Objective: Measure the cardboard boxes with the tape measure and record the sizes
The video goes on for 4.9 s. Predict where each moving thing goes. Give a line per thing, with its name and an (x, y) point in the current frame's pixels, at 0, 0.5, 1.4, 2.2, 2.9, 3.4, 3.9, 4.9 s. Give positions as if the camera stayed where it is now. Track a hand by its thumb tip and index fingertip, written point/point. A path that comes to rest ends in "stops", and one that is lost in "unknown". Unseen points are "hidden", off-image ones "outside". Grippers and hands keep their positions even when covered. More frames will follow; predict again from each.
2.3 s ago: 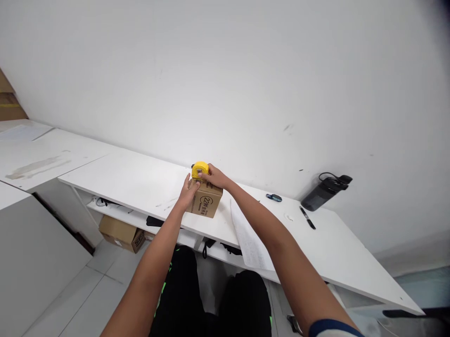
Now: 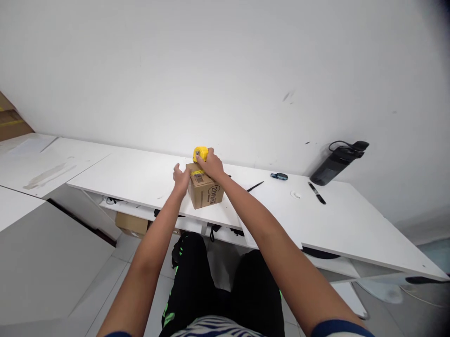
yellow tape measure: (201, 154) (203, 164) (194, 152) (169, 178) (222, 181) (205, 177) (181, 177) (239, 177)
small cardboard box with yellow tape: (205, 185) (204, 187) (204, 185) (189, 199) (190, 193) (191, 194) (193, 185) (196, 169)
thin black pen: (255, 186) (255, 186) (255, 186) (255, 186) (255, 186) (255, 186) (255, 186) (256, 174)
left hand: (192, 169)/(183, 162) (191, 165)/(195, 163) (184, 168)/(189, 165) (172, 190)/(163, 180) (173, 186)/(171, 177) (174, 185)/(170, 176) unknown
right hand: (198, 156)/(205, 151) (200, 169)/(203, 157) (193, 154)/(198, 144) (169, 183)/(169, 170) (225, 190)/(226, 181) (207, 184)/(210, 175) (187, 184)/(187, 174) (265, 178)/(262, 177)

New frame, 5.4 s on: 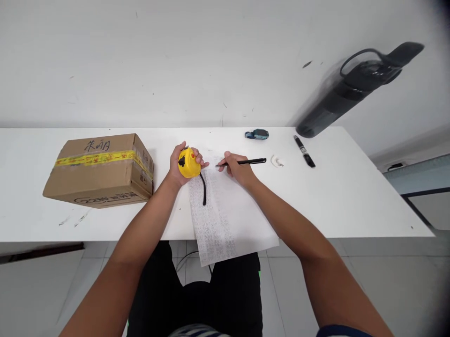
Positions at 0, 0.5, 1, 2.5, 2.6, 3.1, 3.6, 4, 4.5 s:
yellow tape measure: (188, 163) (191, 162) (192, 162) (191, 162) (191, 162) (191, 162) (191, 162) (191, 166) (141, 247)
thin black pen: (241, 163) (242, 161) (243, 162) (245, 160) (245, 159) (246, 160) (240, 167) (225, 158) (219, 180)
left hand: (183, 140)/(197, 154) (187, 137)/(197, 154) (186, 138)/(198, 152) (187, 138)/(196, 154) (187, 138)/(195, 154) (187, 138)/(196, 155) (186, 138)/(196, 154) (186, 140)/(194, 158) (90, 230)/(158, 212)
right hand: (224, 151)/(219, 166) (223, 158)/(229, 170) (223, 159)/(229, 171) (227, 156)/(232, 169) (227, 156)/(234, 169) (228, 157)/(237, 170) (232, 155)/(231, 158) (235, 159)/(234, 148) (214, 199)/(233, 151)

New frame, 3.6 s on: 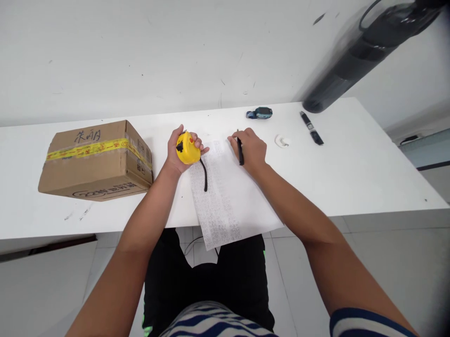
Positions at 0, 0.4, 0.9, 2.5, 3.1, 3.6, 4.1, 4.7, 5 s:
yellow tape measure: (188, 148) (188, 152) (135, 238) (109, 218) (80, 215) (54, 186) (100, 224) (85, 217) (35, 150)
small cardboard box with yellow tape: (98, 161) (98, 161) (98, 161) (137, 205) (138, 203) (143, 200) (138, 203) (139, 208) (133, 201)
thin black pen: (240, 150) (224, 142) (219, 163) stops
left hand: (180, 122)/(192, 139) (180, 124)/(190, 143) (75, 224)/(150, 200) (49, 232)/(64, 194) (54, 224)/(63, 193) (47, 206)/(42, 182) (69, 204)/(87, 183) (71, 209)/(89, 185) (45, 231)/(80, 219)
right hand: (230, 138)/(230, 142) (235, 142)/(233, 131) (211, 182)/(229, 126) (99, 241)/(113, 205) (76, 241)/(77, 204) (38, 204)/(53, 158) (95, 242)/(84, 207) (79, 236)/(71, 195) (5, 181)/(24, 127)

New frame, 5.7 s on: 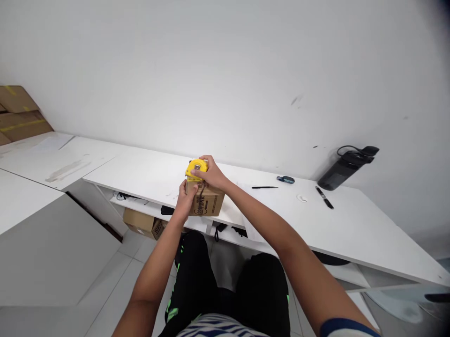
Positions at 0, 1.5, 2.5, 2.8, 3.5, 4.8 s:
yellow tape measure: (197, 169) (209, 169) (245, 176) (243, 177) (244, 178) (246, 178)
small cardboard box with yellow tape: (206, 195) (208, 195) (209, 167) stops
thin black pen: (264, 187) (264, 187) (264, 181) (282, 176) (276, 185) (278, 185)
left hand: (195, 183)/(187, 179) (196, 183)/(193, 175) (246, 164)/(248, 171) (244, 167)/(246, 172) (246, 168)/(248, 172) (249, 168)/(250, 172)
right hand: (191, 173)/(195, 160) (206, 176)/(207, 160) (273, 181)/(269, 178) (276, 175)/(274, 177) (263, 181)/(264, 189) (265, 180)/(268, 189)

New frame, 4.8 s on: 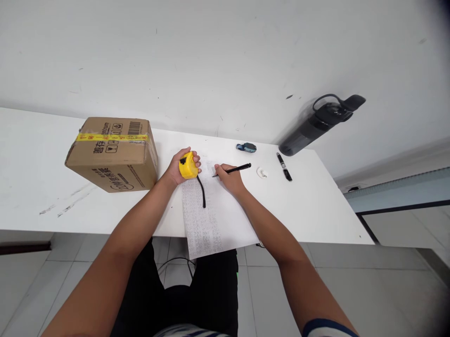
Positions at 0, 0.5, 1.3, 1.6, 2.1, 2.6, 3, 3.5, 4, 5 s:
yellow tape measure: (188, 166) (189, 167) (188, 166) (189, 166) (201, 177) outside (196, 315) (172, 247) (65, 167) (175, 163)
small cardboard box with yellow tape: (114, 154) (114, 154) (114, 154) (114, 154) (114, 154) (114, 154) (114, 154) (128, 168) (135, 171) (147, 175)
thin black pen: (232, 170) (234, 169) (234, 169) (227, 169) (219, 163) (214, 167) stops
left hand: (191, 148)/(193, 154) (195, 149)/(195, 157) (193, 149)/(194, 155) (194, 148)/(194, 156) (209, 158)/(209, 170) outside/(171, 327) (74, 233)/(72, 185) (89, 177)/(84, 152) unknown
right hand: (215, 165)/(219, 177) (216, 165)/(218, 176) (218, 163)/(219, 176) (225, 162)/(225, 156) (223, 166)/(226, 152) (195, 200)/(211, 156) outside/(177, 270) (142, 280)/(179, 216) (47, 191)/(73, 164) (168, 183)/(177, 159)

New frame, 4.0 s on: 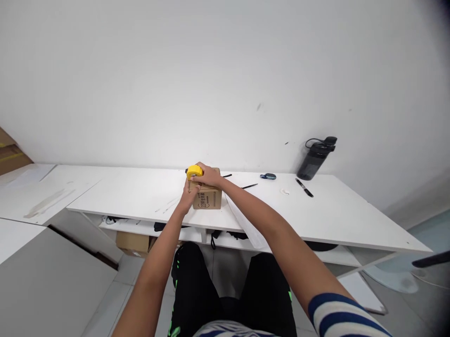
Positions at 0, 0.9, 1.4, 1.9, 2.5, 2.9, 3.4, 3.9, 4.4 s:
yellow tape measure: (195, 171) (229, 172) (199, 165) (202, 166) (223, 189) (196, 168) (184, 185) (176, 190) (223, 189)
small cardboard box with yellow tape: (204, 184) (209, 188) (206, 189) (208, 193) (208, 192) (207, 193) (191, 208) (195, 208) (195, 202)
right hand: (191, 178)/(194, 172) (227, 179)/(229, 170) (196, 168)/(204, 164) (198, 170)/(201, 158) (220, 193)/(220, 179) (193, 174)/(194, 161) (181, 183)/(184, 175) (175, 195)/(170, 183) (221, 195)/(216, 183)

